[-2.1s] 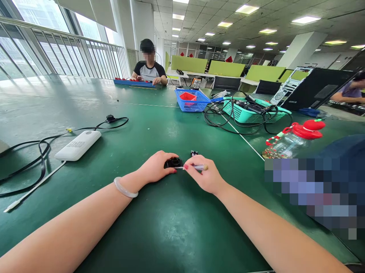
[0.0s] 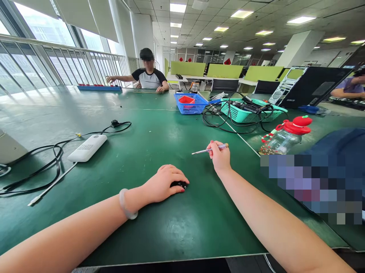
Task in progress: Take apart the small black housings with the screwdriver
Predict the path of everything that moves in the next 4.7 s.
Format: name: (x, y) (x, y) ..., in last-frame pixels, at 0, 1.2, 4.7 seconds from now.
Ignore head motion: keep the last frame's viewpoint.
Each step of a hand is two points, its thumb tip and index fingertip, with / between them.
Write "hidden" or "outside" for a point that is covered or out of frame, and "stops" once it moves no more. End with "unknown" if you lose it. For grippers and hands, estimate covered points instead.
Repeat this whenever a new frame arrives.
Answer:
small black housing: (177, 184) (87, 188) hidden
small black and silver component: (184, 185) (93, 179) hidden
left hand: (186, 190)/(189, 186) (80, 183)/(90, 177) unknown

